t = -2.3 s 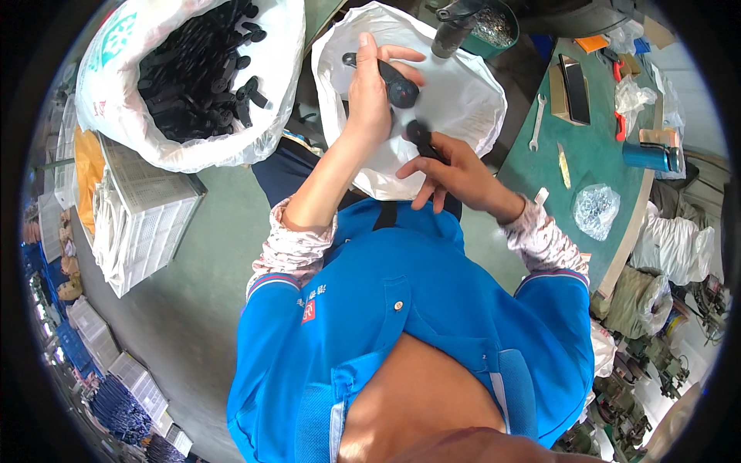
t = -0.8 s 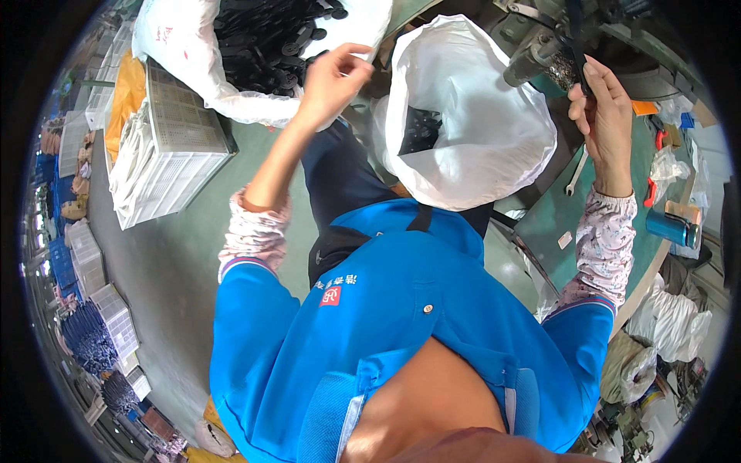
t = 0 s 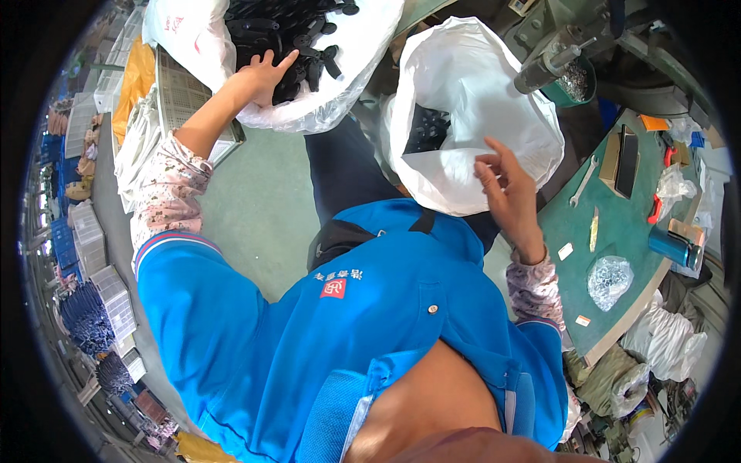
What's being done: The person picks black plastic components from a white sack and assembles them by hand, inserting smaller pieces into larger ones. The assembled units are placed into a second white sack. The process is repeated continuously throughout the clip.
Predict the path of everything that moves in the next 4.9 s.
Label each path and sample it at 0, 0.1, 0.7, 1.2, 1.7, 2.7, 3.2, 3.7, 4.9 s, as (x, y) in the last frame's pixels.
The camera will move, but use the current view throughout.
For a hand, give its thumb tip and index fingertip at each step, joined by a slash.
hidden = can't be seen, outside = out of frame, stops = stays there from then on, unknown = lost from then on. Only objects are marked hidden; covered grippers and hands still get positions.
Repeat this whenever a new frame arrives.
left hand: (257, 102)/(299, 51) (254, 99)/(297, 51) (266, 92)/(299, 49) (316, 53)/(338, 9) (344, 66)/(308, 15) (320, 69)/(316, 20) (318, 61)/(309, 16) (329, 67)/(321, 21) (331, 58)/(324, 16)
right hand: (478, 168)/(485, 141) (467, 177)/(472, 151) (443, 185)/(439, 170) (444, 190)/(442, 171) (438, 191)/(437, 175) (442, 194)/(441, 178) unknown

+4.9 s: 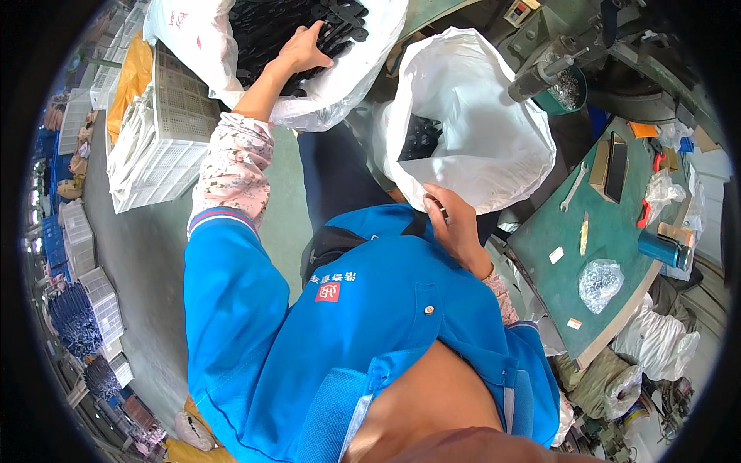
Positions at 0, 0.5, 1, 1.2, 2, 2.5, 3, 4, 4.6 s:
bunch of black plastic parts: hidden hidden hidden hidden (341, 44) (296, 36) (282, 36) (291, 64) (309, 70)
black plastic lever: hidden hidden hidden hidden hidden hidden hidden (373, 19) (353, 23)
left hand: (328, 63)/(323, 22) (332, 65)/(325, 26) (331, 66)/(325, 24) (332, 68)/(326, 26) (335, 73)/(332, 35) (294, 14)/(298, 10) (257, 26)/(284, 9) (276, 65)/(316, 37) (289, 76)/(334, 44)

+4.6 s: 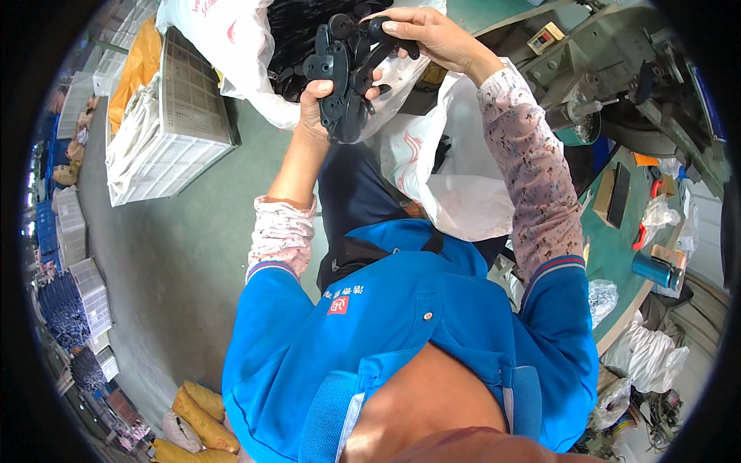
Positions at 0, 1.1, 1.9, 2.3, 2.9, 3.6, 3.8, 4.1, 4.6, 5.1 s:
bunch of black plastic parts: (342, 79) (476, 133) (491, 135) (472, 123) (482, 120) (498, 144) (493, 138) (495, 152) (486, 126) (474, 124)
black plastic lever: (394, 37) (606, 127) (588, 115) hidden hidden hidden hidden hidden hidden hidden
black plastic lever: hidden hidden (511, 170) (550, 176) (608, 127) hidden hidden hidden hidden hidden
black plastic lever: hidden hidden hidden hidden hidden (529, 141) (570, 153) (564, 145) (594, 121) hidden
left hand: (321, 83)/(368, 55) (470, 130)/(504, 113) (500, 147)/(511, 130) (486, 140)/(494, 115) (496, 128)/(499, 108) (509, 138)/(516, 138) (510, 151)/(511, 135) (511, 171)/(514, 136) (508, 132)/(506, 121) (493, 127)/(490, 113)
right hand: (382, 8)/(365, 10) (616, 116)/(609, 97) (515, 159)/(518, 141) (550, 174)/(545, 158) (619, 91)/(607, 77) (536, 178)/(528, 163) (563, 168)/(569, 146) (568, 147)/(568, 124) (607, 87)/(595, 76) (510, 126)/(501, 117)

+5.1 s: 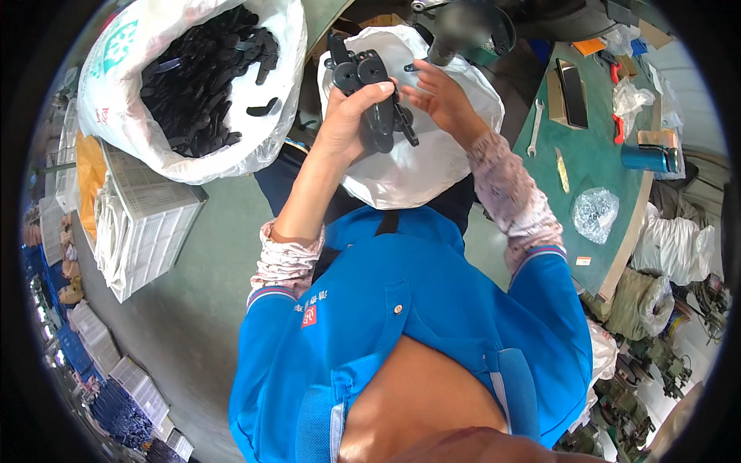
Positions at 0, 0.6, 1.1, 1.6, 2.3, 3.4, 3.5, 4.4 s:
white woven sack: (411, 118) (413, 116) (405, 93) (404, 105) stops
bunch of black plastic parts: (369, 91) (372, 64) (354, 45) (356, 73) (351, 79) (380, 82) (384, 81) (375, 80)
black plastic lever: hidden hidden hidden hidden (440, 110) (516, 33) (519, 27) hidden
left hand: (387, 85)/(383, 72) (383, 48)/(382, 50) (372, 34)/(367, 34) (369, 65)/(375, 47) (355, 60)/(366, 52) (393, 72)/(401, 58) (395, 70)/(405, 55) (384, 65)/(388, 54)
right hand: (425, 74)/(414, 69) (441, 122)/(438, 108) (457, 76)/(460, 54) (513, 42)/(476, 37) (434, 119)/(425, 87) outside outside (469, 95)/(463, 78)

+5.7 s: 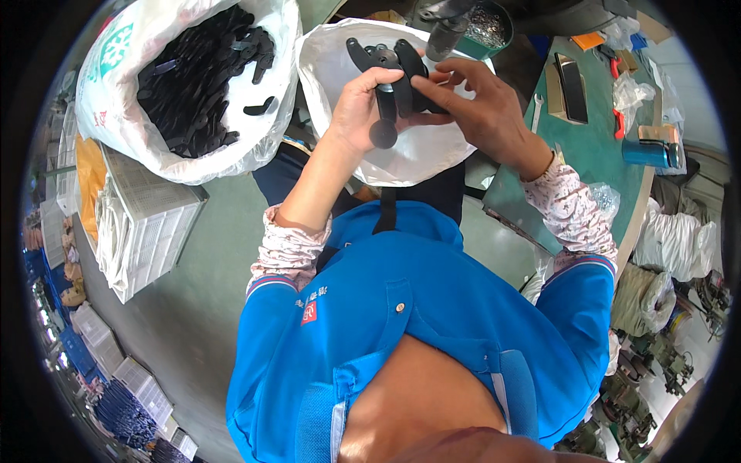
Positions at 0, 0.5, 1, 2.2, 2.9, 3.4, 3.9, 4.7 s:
bunch of black plastic parts: (388, 83) (379, 85) (404, 90) (422, 82) (374, 84) (383, 85) (394, 91) (368, 70)
black plastic lever: (415, 72) (448, 107) (452, 80) hidden hidden hidden hidden hidden
black plastic lever: hidden hidden hidden hidden (432, 99) (513, 18) (482, 20) hidden
left hand: (395, 69)/(424, 56) (399, 75)/(405, 66) (448, 111)/(435, 85) (435, 101)/(439, 84) (402, 69)/(385, 51) (387, 57)/(402, 58) (395, 62)/(419, 66) (374, 51)/(393, 33)
right hand: (440, 106)/(425, 82) (459, 116)/(448, 94) (455, 84)/(443, 63) (441, 97)/(418, 101) (448, 89)/(430, 89) outside (432, 109)/(432, 65) (438, 115)/(425, 112)

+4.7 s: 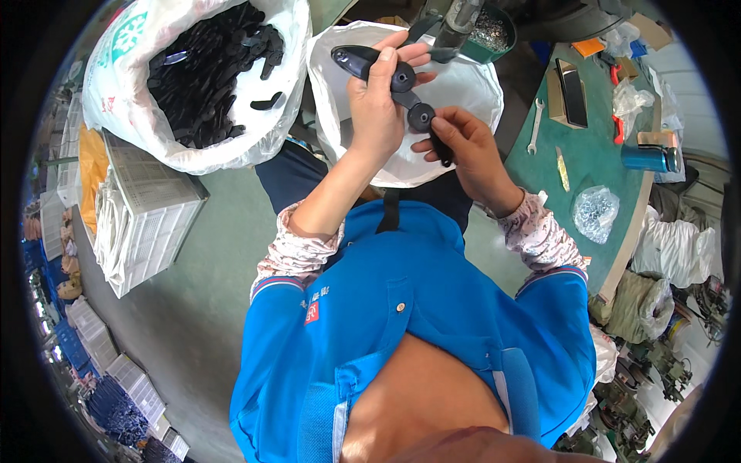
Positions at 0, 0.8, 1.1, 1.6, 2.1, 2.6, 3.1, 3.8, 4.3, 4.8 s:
bunch of black plastic parts: (375, 68) (384, 65) (401, 75) hidden hidden hidden hidden hidden hidden hidden
black plastic lever: (431, 131) (496, 20) hidden hidden hidden hidden hidden hidden hidden hidden
black plastic lever: hidden hidden hidden (477, 87) (484, 35) (496, 16) (507, 1) outside stops
left hand: (382, 50)/(400, 34) (382, 52)/(405, 46) (396, 58)/(428, 53) (388, 64)/(439, 61) (414, 73)/(469, 93) (369, 83)/(382, 73) (267, 101)/(262, 92) (275, 67)/(259, 28) (254, 80)/(259, 29) (250, 81)/(261, 30)
right hand: (443, 114)/(429, 112) outside (449, 79)/(443, 72) (474, 94)/(461, 72) (491, 35)/(485, 17) outside (513, 17)/(500, 13) (441, 174)/(437, 155) (411, 175)/(405, 159) (409, 176)/(402, 162)

